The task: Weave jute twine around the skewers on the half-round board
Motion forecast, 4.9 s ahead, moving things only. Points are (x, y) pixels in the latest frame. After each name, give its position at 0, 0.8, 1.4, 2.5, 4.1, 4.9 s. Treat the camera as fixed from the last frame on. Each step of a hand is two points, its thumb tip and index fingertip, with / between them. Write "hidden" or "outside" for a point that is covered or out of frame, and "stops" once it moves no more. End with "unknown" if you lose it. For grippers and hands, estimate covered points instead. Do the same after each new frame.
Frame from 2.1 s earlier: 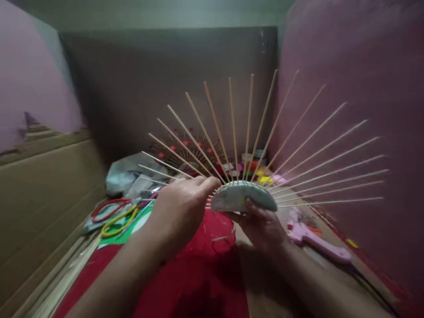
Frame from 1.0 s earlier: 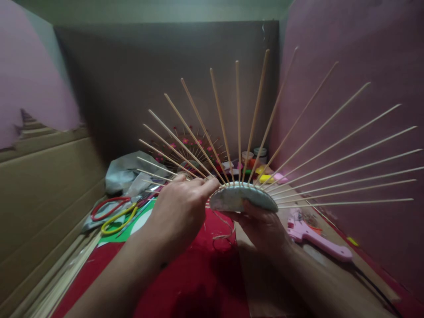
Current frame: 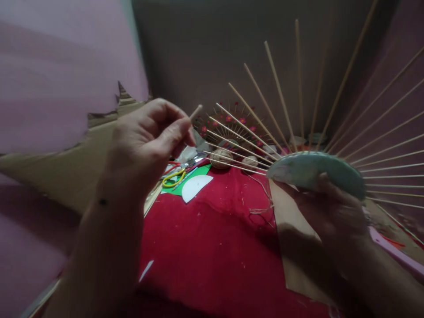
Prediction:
half-round board with radiating skewers: (315, 173) (291, 168) (275, 187) (264, 193) stops
single short wooden skewer: (194, 115) (239, 157) (262, 178) (254, 184) (277, 205) (283, 195)
scissors with red and yellow handles: (176, 175) (176, 175) (176, 175) (176, 175) (178, 171) (225, 205)
right hand: (319, 173)/(315, 158) (297, 170)/(295, 162) (275, 185)/(270, 180) (270, 199)/(267, 194) (274, 195)/(265, 196) (284, 190)/(278, 195)

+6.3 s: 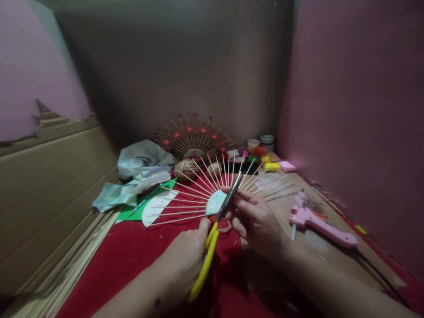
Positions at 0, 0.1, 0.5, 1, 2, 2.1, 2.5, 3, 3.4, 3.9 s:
half-round board with radiating skewers: (218, 202) (218, 202) (218, 202) (218, 202) (227, 200) (227, 200) (222, 193) (227, 188) (230, 180) (240, 184)
single short wooden skewer: (235, 198) (235, 198) (231, 202) (228, 229) (195, 197) (195, 199) (196, 200) (195, 201) (178, 178) (212, 185)
scissors with red and yellow handles: (215, 228) (216, 227) (183, 210) (128, 198) (126, 206) stops
left hand: (212, 248)/(212, 235) (213, 249)/(213, 237) (190, 213)/(186, 224) (130, 198)/(116, 208) (203, 195)/(210, 195) (205, 197)/(212, 196) (203, 197)/(212, 197) (200, 211)/(212, 201) (177, 180)/(189, 193) (215, 179)/(223, 179)
right hand: (234, 199)/(224, 192) (234, 198)/(223, 192) (234, 199)/(227, 195) (232, 199)/(230, 201) (251, 197)/(248, 202) (256, 200)/(252, 203) (247, 199)/(246, 194) (232, 187)/(231, 182) (239, 182)/(242, 171) (241, 192)/(243, 184)

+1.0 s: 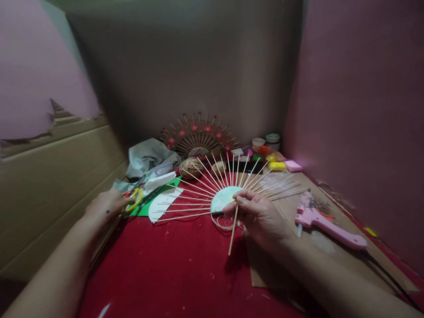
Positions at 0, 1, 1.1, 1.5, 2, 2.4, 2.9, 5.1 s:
half-round board with radiating skewers: (227, 199) (233, 198) (233, 199) (229, 191) (234, 187) (237, 180) (247, 184) hidden
single short wooden skewer: (234, 226) (201, 195) (200, 196) (201, 198) (201, 199) (186, 175) (218, 183) (203, 171)
left hand: (138, 194)/(124, 203) (209, 193)/(215, 193) (211, 195)/(217, 195) (209, 195)/(217, 195) (206, 209)/(218, 198) (185, 177)/(196, 190) (221, 177)/(229, 178) (223, 173)/(228, 176)
right hand: (238, 197)/(236, 199) (256, 196)/(253, 201) (261, 199)/(257, 202) (252, 197)/(251, 193) (237, 186)/(237, 180) (244, 180)/(248, 170) (247, 191)/(249, 183) unknown

